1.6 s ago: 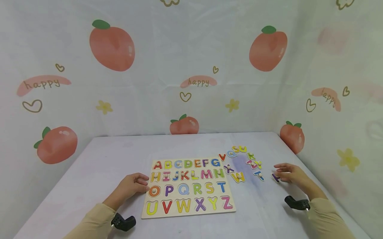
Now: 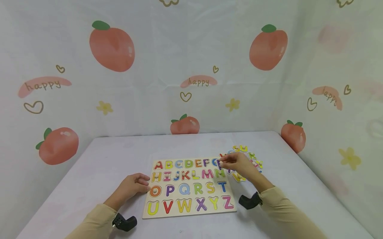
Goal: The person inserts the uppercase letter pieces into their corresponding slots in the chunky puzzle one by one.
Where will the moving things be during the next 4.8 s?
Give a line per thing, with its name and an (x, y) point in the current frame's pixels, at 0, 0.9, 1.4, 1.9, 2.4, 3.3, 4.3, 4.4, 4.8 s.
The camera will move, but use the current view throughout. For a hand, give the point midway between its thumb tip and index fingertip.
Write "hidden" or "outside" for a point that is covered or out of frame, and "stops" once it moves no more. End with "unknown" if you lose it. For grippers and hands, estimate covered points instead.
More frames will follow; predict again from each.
purple letter P piece: (220, 165) (169, 188) stops
right hand: (219, 164) (168, 188) (166, 192) (166, 192) (166, 190) (214, 152) (230, 153) stops

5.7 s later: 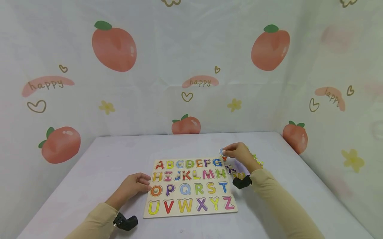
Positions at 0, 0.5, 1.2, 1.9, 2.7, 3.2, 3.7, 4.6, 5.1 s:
light blue letter Q piece: (223, 152) (199, 167) (185, 188) stops
green letter R piece: (253, 156) (253, 156) (253, 156) (253, 156) (253, 156) (253, 156) (253, 156) (253, 156) (243, 147)
right hand: (222, 152) (197, 169) (182, 188) (181, 191) (188, 179) (228, 146) (252, 147) (252, 156) (243, 147)

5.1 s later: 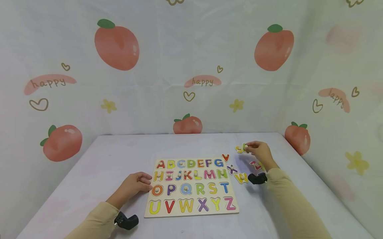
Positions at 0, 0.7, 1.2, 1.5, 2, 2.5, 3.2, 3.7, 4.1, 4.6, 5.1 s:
green letter R piece: (245, 147) (212, 167) (201, 187) stops
right hand: (245, 147) (212, 168) (199, 186) (198, 189) (197, 190) (199, 187) (232, 153) (239, 145) (238, 150) (239, 151) (234, 146)

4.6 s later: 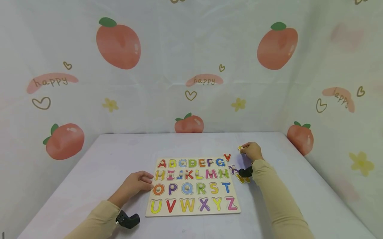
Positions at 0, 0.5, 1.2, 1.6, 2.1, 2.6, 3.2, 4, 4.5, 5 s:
yellow letter S piece: (241, 149) (237, 144) (217, 173) (213, 188) stops
right hand: (241, 151) (236, 146) (217, 176) (212, 189) (212, 191) (212, 191) (228, 171) (260, 167) (264, 180) (263, 176)

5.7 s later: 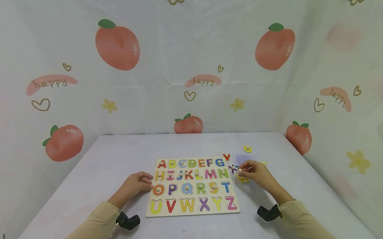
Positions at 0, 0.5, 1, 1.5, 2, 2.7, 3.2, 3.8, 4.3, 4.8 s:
blue letter T piece: (239, 169) (226, 185) stops
right hand: (238, 173) (227, 185) (226, 189) (224, 189) (223, 189) (235, 162) (248, 139) (247, 149) (248, 151) (242, 145)

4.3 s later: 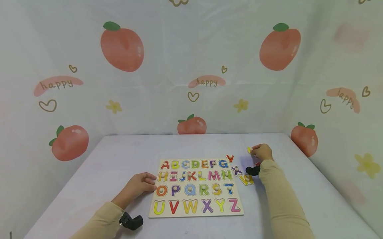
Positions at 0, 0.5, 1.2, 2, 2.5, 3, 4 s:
yellow letter U piece: (251, 151) (246, 146) (207, 157) (162, 201) (158, 208) stops
right hand: (252, 152) (246, 146) (206, 159) (161, 204) (156, 211) (155, 211) (210, 160)

